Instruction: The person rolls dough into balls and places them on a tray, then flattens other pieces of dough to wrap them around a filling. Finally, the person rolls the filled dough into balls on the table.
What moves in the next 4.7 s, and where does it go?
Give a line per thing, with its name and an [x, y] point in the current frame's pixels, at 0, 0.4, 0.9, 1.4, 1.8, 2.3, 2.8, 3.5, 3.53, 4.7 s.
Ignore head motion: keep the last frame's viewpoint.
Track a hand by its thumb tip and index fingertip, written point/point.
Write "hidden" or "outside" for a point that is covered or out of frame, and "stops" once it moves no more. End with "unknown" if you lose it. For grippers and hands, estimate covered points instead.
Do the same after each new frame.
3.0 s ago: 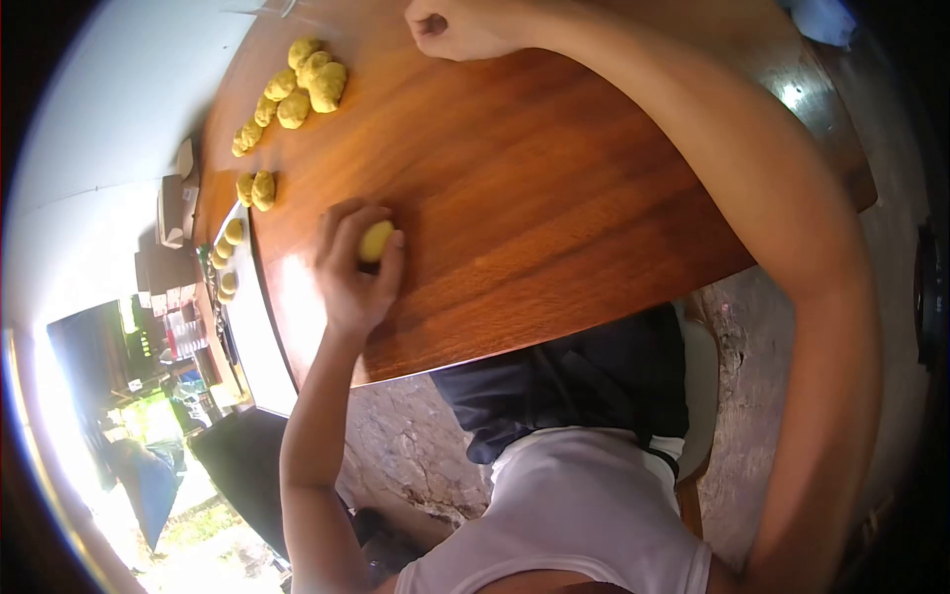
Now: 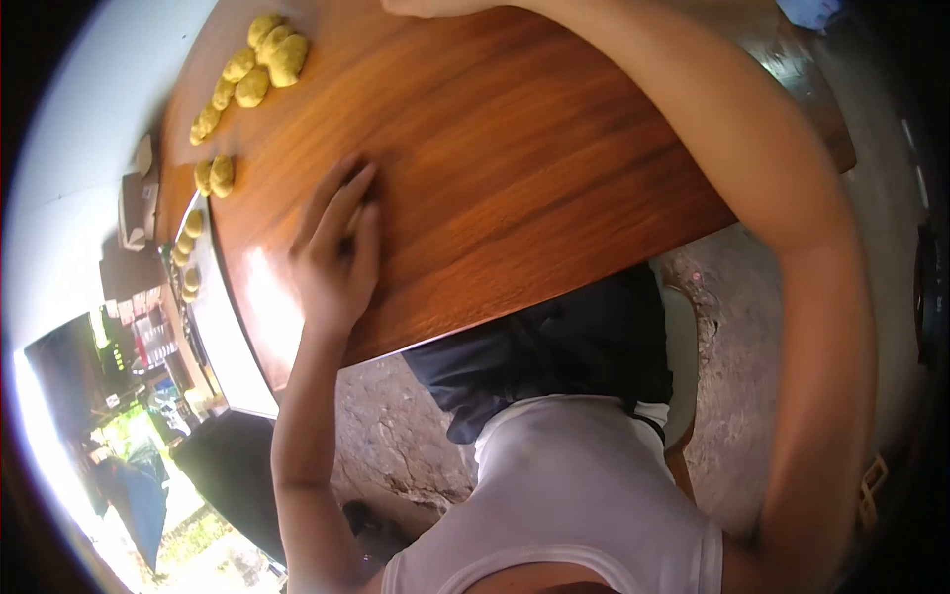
yellow dough ball: [350, 223] [353, 174] [337, 175] [325, 203] [326, 252] [334, 260] [336, 229] [304, 225] [309, 213] [337, 233]
left hand: [368, 205]/[367, 169] [372, 134]/[375, 105] [361, 142]/[364, 116] [344, 167]/[339, 138] [334, 243]/[328, 214] [345, 257]/[338, 225] [355, 224]/[347, 182] [320, 201]/[305, 174] [334, 189]/[320, 161] [379, 227]/[376, 188]

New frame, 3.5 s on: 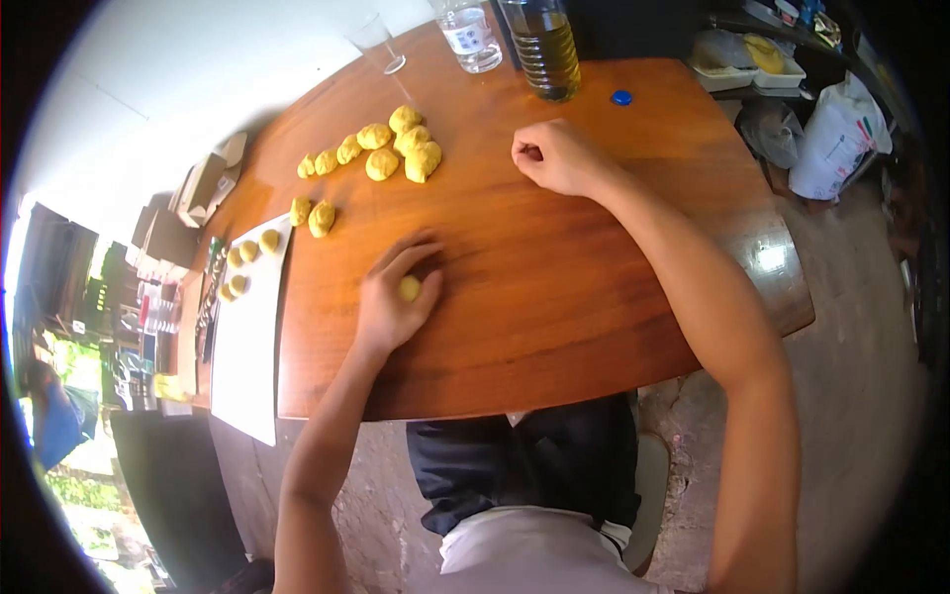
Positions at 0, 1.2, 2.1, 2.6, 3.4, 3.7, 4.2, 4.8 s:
yellow dough ball: [408, 288] [432, 311] [436, 308] [438, 306] [410, 279] [413, 346] [405, 325] [430, 269]
left hand: [434, 280]/[433, 254] [464, 320]/[475, 292] [473, 302]/[481, 276] [466, 303]/[472, 272] [433, 263]/[427, 245] [423, 340]/[419, 325] [416, 328]/[407, 312] [451, 267]/[444, 257]

